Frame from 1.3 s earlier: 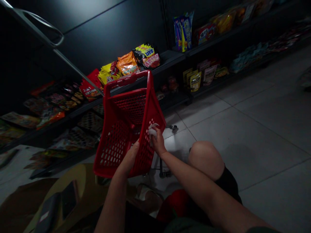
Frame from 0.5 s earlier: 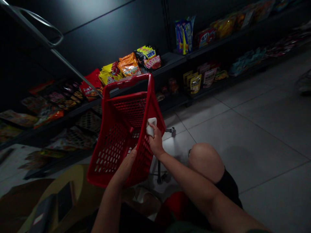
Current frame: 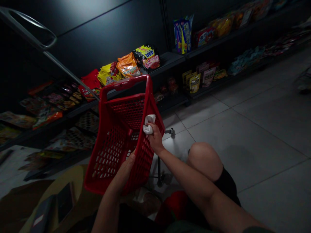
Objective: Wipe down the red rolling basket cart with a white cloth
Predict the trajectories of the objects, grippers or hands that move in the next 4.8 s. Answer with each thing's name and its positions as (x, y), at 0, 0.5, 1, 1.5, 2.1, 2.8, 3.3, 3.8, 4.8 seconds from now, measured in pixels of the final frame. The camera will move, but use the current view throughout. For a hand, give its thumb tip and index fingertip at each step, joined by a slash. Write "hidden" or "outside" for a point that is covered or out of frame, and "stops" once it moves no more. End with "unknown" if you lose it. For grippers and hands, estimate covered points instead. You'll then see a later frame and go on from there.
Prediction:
red rolling basket cart: (125, 136) (126, 135) (126, 137) (125, 137) (126, 137) (126, 141) (125, 138) (121, 141) (116, 140)
white cloth: (149, 124) (154, 120) (158, 121) (160, 125) (160, 124) (156, 110) (146, 111) (138, 124) (137, 123)
left hand: (134, 154)/(139, 148) (135, 155)/(139, 149) (135, 155)/(139, 149) (135, 156)/(140, 149) (136, 156)/(140, 149) (135, 161)/(139, 154) (132, 157)/(137, 151) (123, 151)/(130, 147) (120, 131)/(132, 125)
right hand: (151, 134)/(150, 125) (154, 130)/(152, 122) (156, 131)/(157, 123) (158, 131)/(157, 124) (156, 132)/(159, 124) (152, 115)/(154, 108) (145, 122)/(141, 115) (140, 133)/(138, 126) (137, 133)/(133, 132)

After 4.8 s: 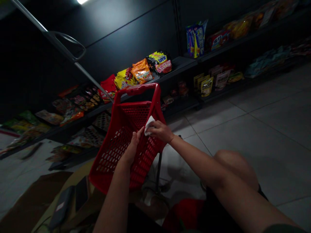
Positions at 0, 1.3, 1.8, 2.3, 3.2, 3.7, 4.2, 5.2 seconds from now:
red rolling basket cart: (130, 140) hidden (133, 143) (130, 146) (130, 148) (130, 148) stops
white cloth: (149, 125) (164, 166) (162, 160) (169, 127) (168, 120) (170, 131) (166, 134) (155, 138)
right hand: (149, 134)/(146, 133) (163, 160)/(162, 159) (166, 147)/(165, 146) (166, 130)/(164, 126) (169, 123)/(170, 116) (168, 128)/(168, 122) (165, 137)/(162, 135) (156, 131)/(159, 124)

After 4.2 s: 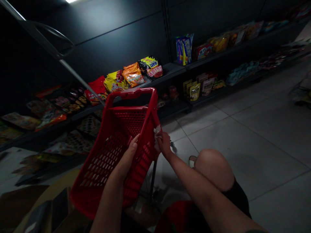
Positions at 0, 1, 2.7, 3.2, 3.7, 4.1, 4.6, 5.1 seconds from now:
red rolling basket cart: (120, 153) (118, 154) (107, 161) (106, 162) (109, 159) (114, 154) (114, 149) (108, 149)
white cloth: (157, 137) (147, 140) (145, 143) (156, 147) (136, 144) (157, 104) (163, 106) (139, 138)
left hand: (136, 142)/(140, 135) (134, 140)/(140, 132) (128, 145)/(138, 136) (129, 146)/(139, 136) (126, 147)/(139, 139) (140, 151)/(143, 137) (128, 152)/(136, 142) (129, 138)/(137, 146)
right hand: (156, 139)/(153, 137) (147, 134)/(150, 126) (146, 145)/(139, 143) (157, 137)/(157, 132) (140, 152)/(133, 148) (158, 111)/(153, 105) (165, 106)/(159, 103) (137, 141)/(130, 139)

